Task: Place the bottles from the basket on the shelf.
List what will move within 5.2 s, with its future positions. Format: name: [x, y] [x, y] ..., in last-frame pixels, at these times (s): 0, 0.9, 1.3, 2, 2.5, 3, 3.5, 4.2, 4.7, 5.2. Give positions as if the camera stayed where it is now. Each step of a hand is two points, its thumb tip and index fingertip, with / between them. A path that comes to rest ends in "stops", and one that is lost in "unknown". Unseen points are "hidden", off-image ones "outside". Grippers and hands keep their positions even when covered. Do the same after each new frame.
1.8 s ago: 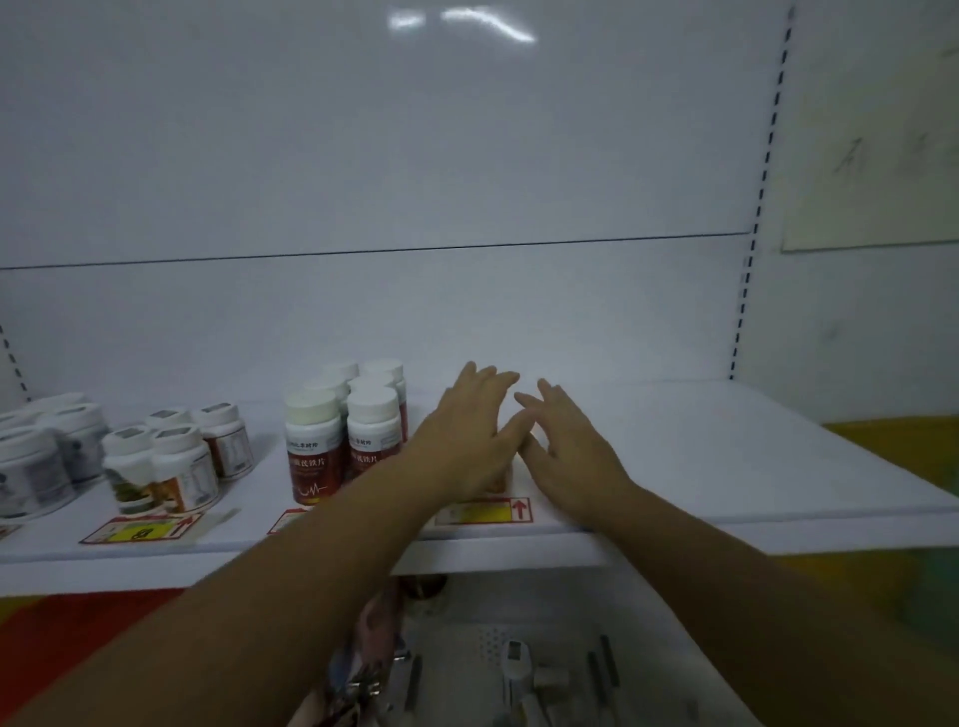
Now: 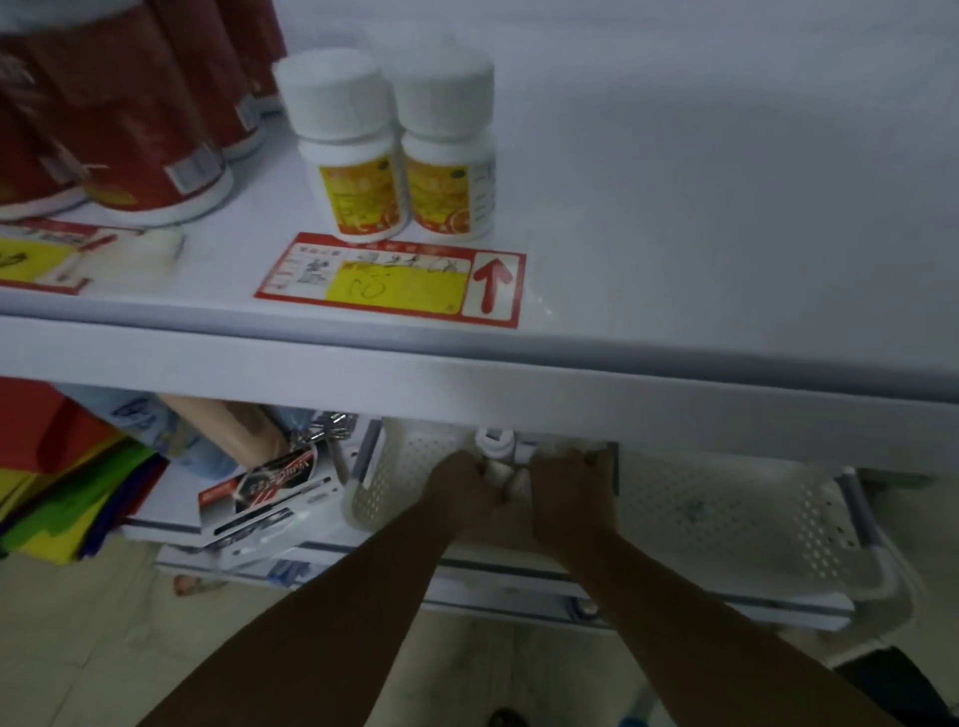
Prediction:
small white bottle with yellow label: [496, 475] outside outside hidden outside hidden hidden [390, 34] stops
small white bottle with yellow label: hidden outside hidden [438, 32] [513, 13] [451, 53] stops
small white bottle with yellow label: hidden hidden hidden [528, 466] [528, 466] [528, 466] [528, 466] [528, 466] [528, 466] [492, 472]
left hand: [513, 484]/[499, 485] outside/[19, 642] outside unknown
right hand: [537, 484]/[533, 476] outside/[274, 636] unknown

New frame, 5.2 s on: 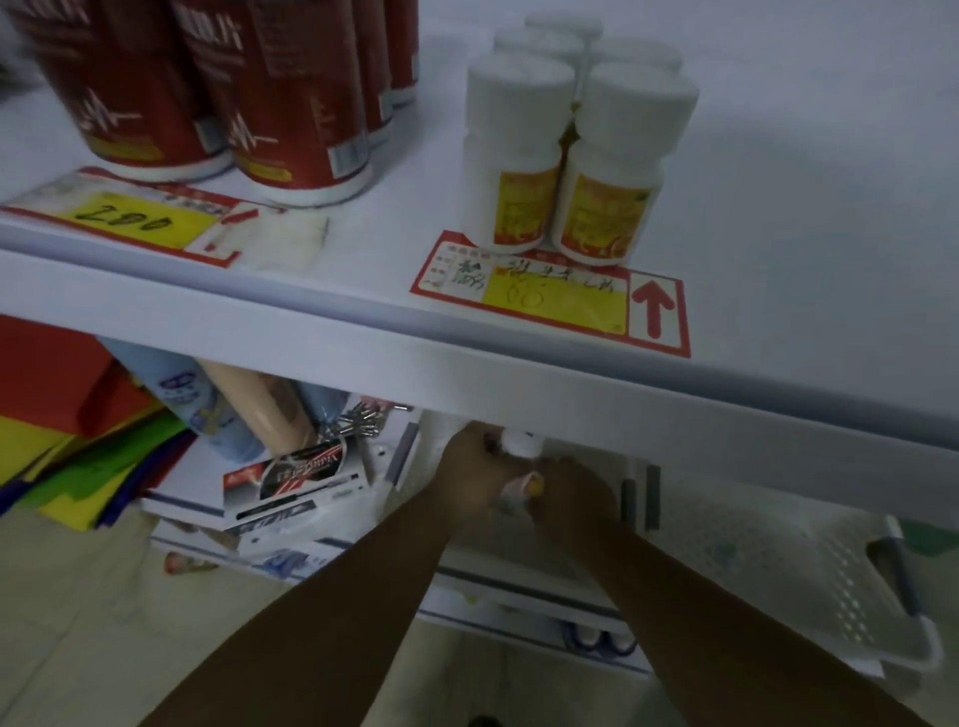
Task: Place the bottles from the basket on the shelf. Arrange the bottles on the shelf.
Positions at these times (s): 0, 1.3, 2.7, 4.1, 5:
white bottle with green and orange label: [518, 448] [179, 493] hidden outside hidden

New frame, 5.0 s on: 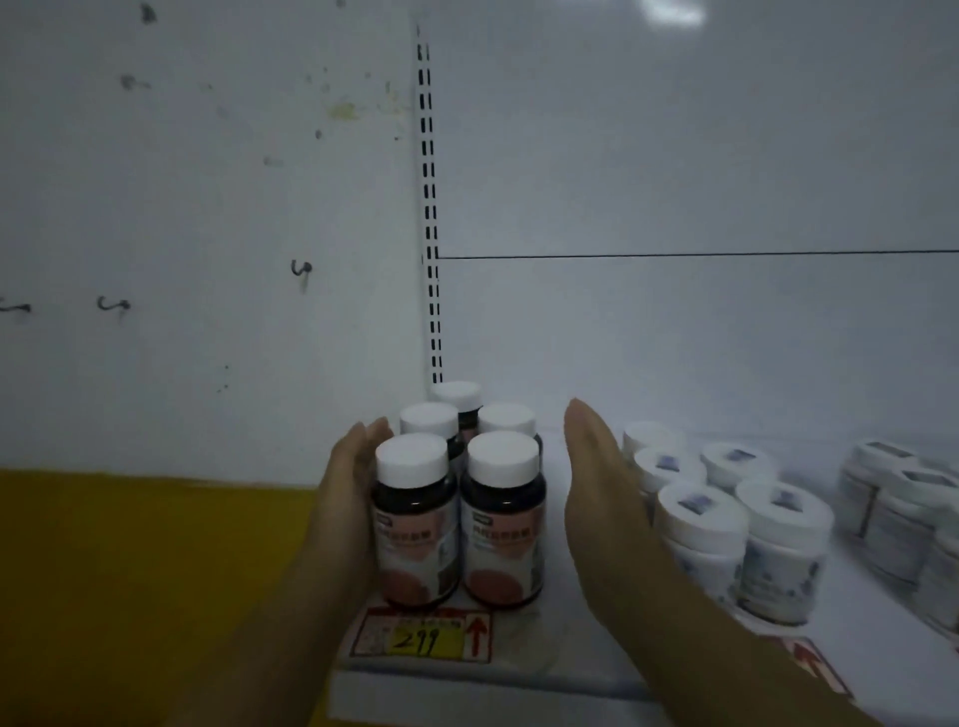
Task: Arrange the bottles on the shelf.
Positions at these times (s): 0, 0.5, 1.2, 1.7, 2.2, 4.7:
dark bottle with pink label and white cap: [457, 405] [457, 405] [436, 403] [447, 399] stops
left hand: [378, 420]/[426, 416] [407, 450]/[467, 451] [395, 419]/[455, 417] unknown
right hand: [564, 405]/[562, 382] [552, 449]/[488, 459] [412, 400]/[430, 387] [473, 329]/[485, 320] [805, 361]/[772, 352] outside

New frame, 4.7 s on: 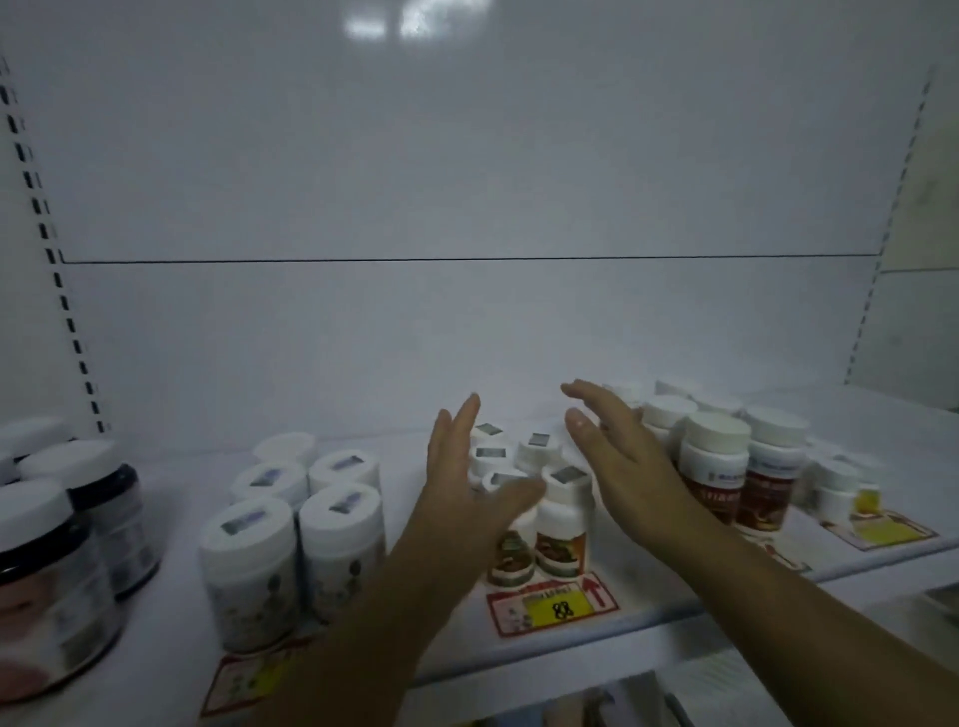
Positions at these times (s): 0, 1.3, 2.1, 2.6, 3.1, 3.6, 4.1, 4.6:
left hand: [543, 458]/[484, 374] [553, 498]/[470, 431] [554, 439]/[447, 351] [614, 371]/[592, 380] [634, 400]/[665, 410] [607, 403]/[653, 415] [627, 403]/[654, 412] [621, 400]/[636, 406]
right hand: [574, 408]/[552, 378] [478, 409]/[484, 405] [743, 294]/[717, 282] [801, 368]/[759, 353] [783, 411]/[744, 430] [795, 419]/[727, 421] [670, 371]/[654, 383] [685, 346]/[670, 364]

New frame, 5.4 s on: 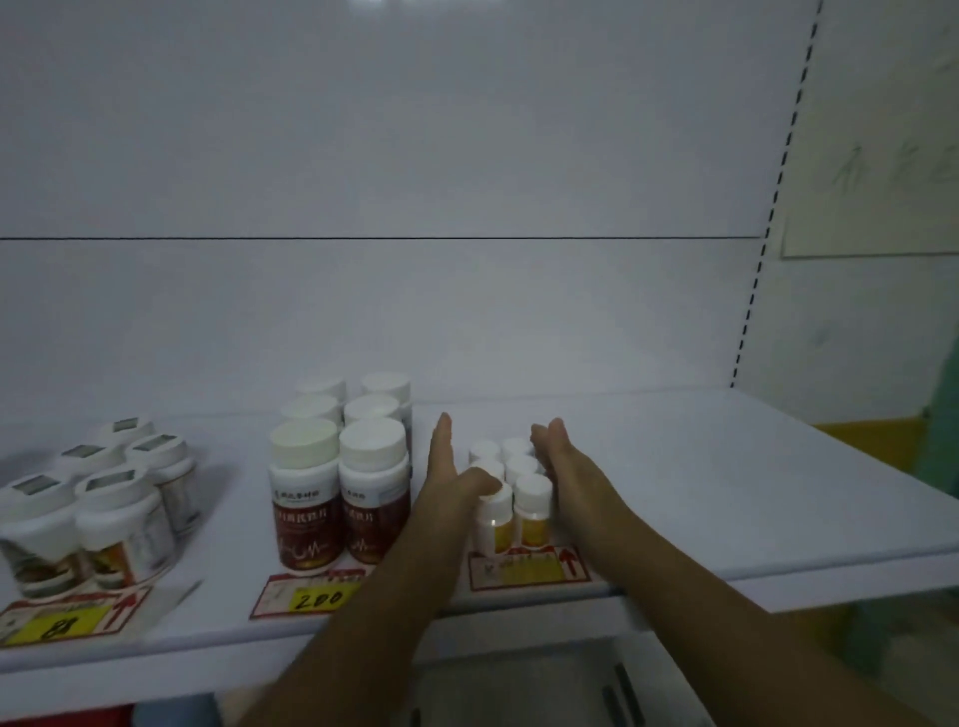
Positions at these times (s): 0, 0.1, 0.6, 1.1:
left hand: [497, 485]/[453, 409] [503, 520]/[466, 419] [513, 529]/[481, 418] [520, 457]/[462, 407]
right hand: [550, 420]/[503, 447] [540, 424]/[504, 431] [531, 429]/[516, 426] [551, 421]/[534, 413]

